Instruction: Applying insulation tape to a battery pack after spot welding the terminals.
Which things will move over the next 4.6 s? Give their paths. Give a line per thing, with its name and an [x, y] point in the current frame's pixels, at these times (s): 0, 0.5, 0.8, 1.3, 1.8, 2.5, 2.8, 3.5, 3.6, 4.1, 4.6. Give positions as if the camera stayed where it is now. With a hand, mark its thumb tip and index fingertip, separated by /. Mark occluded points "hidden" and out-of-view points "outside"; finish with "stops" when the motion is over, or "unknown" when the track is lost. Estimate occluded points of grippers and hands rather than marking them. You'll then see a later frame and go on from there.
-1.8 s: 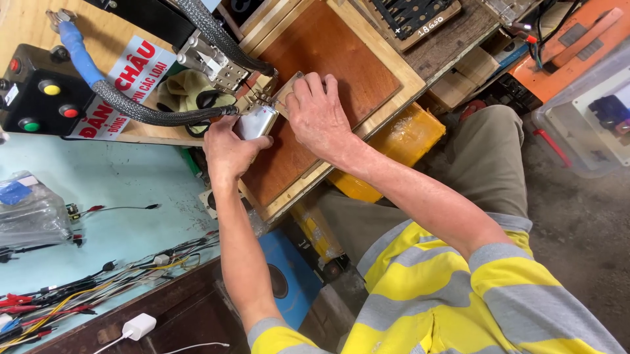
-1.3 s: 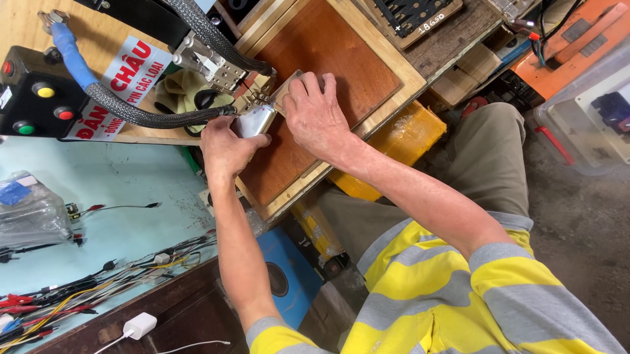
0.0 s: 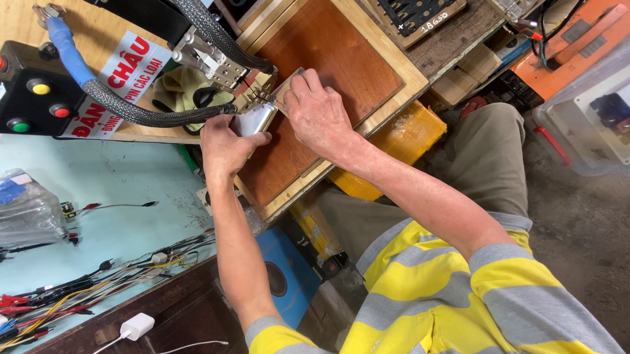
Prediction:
silver battery pack: [254, 119] [254, 119] [254, 117] [254, 118] [254, 120] [254, 119] [254, 120] [254, 120] [253, 120] [253, 121] [250, 140]
left hand: [263, 138]/[245, 129] [265, 137]/[248, 131] [264, 135]/[246, 131] [263, 137]/[246, 132] [262, 138]/[244, 132] [264, 138]/[243, 128] [261, 139]/[242, 127] [261, 138]/[241, 126] [260, 140]/[242, 128] [261, 139]/[243, 129] [266, 158]/[244, 128]

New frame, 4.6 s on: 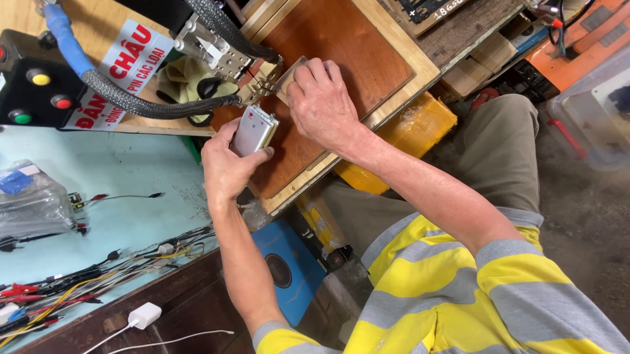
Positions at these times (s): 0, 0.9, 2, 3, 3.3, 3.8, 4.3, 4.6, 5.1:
silver battery pack: [254, 132] [254, 116] [256, 113] stops
left hand: [271, 151]/[248, 120] [265, 136]/[239, 112] [260, 131]/[246, 122] [263, 131]/[244, 118] stops
right hand: [292, 92]/[301, 93] [288, 105]/[297, 101] [292, 101]/[301, 101] [294, 101]/[303, 102] [292, 102]/[302, 102] [293, 102]/[301, 101] [291, 103]/[295, 99] [289, 106]/[289, 104] [294, 107]/[286, 99]

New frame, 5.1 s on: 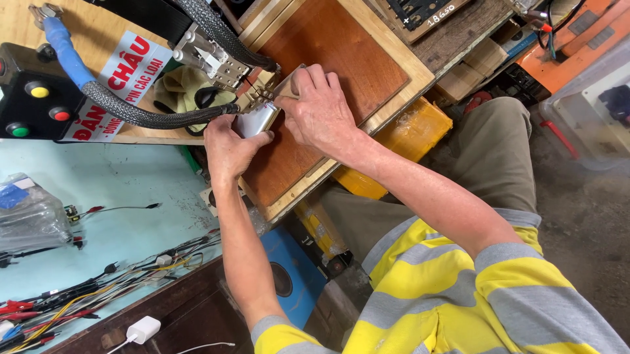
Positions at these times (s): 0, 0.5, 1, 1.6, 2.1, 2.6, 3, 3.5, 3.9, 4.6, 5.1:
left hand: [264, 138]/[243, 123] [272, 135]/[240, 140] [273, 136]/[239, 142] [273, 137]/[238, 142] [271, 137]/[241, 141] [272, 136]/[246, 136] [266, 138]/[244, 123] stops
right hand: [291, 115]/[284, 107] [291, 112]/[283, 101] [287, 105]/[292, 99] [289, 104]/[292, 98] [285, 97]/[293, 93] [297, 90]/[303, 86] [301, 97]/[299, 102] [293, 104]/[292, 101] stops

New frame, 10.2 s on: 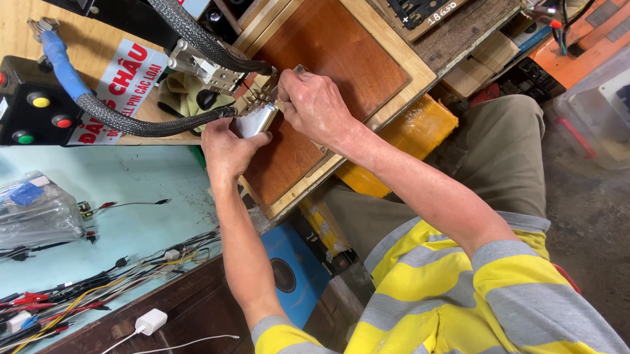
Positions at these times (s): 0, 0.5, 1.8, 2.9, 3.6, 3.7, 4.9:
silver battery pack: [255, 120] [254, 121] [255, 123] [259, 138] [305, 236] [309, 240] [320, 246]
left hand: [261, 138]/[245, 135] [263, 137]/[246, 135] [264, 138]/[245, 136] [272, 153]/[242, 129] [312, 247]/[288, 223] [316, 250]/[290, 225] [330, 255]/[303, 233]
right hand: [293, 104]/[290, 99] [292, 105]/[290, 100] [292, 107]/[289, 99] [292, 123]/[293, 124] [337, 215]/[327, 214] [339, 219]/[331, 219] [348, 228]/[345, 230]

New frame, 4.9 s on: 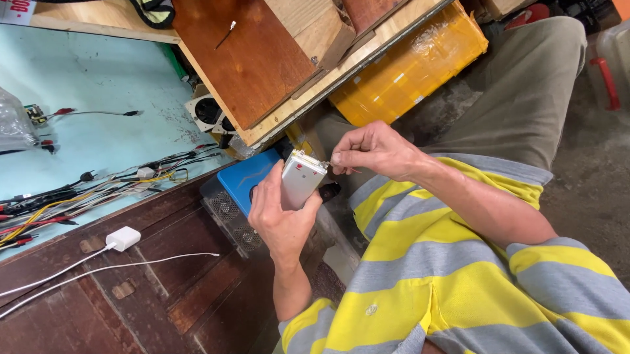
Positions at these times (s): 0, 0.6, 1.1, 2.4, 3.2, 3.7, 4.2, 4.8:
silver battery pack: [301, 179] [304, 177] [311, 181] [314, 177] [317, 179] [312, 176] [312, 167] [315, 172]
left hand: [312, 188]/[282, 162] [313, 187]/[284, 160] [302, 172]/[289, 175] [323, 168]/[286, 171] [326, 168]/[291, 170] [334, 166]/[291, 160] [337, 171]/[296, 154] [339, 185]/[303, 162]
right hand: [335, 162]/[332, 164] [334, 164]/[334, 169] [342, 172]/[336, 165] [344, 165]/[339, 165] [339, 173]/[340, 171] [336, 164]/[335, 166] [334, 167]/[326, 152] [338, 168]/[332, 168]

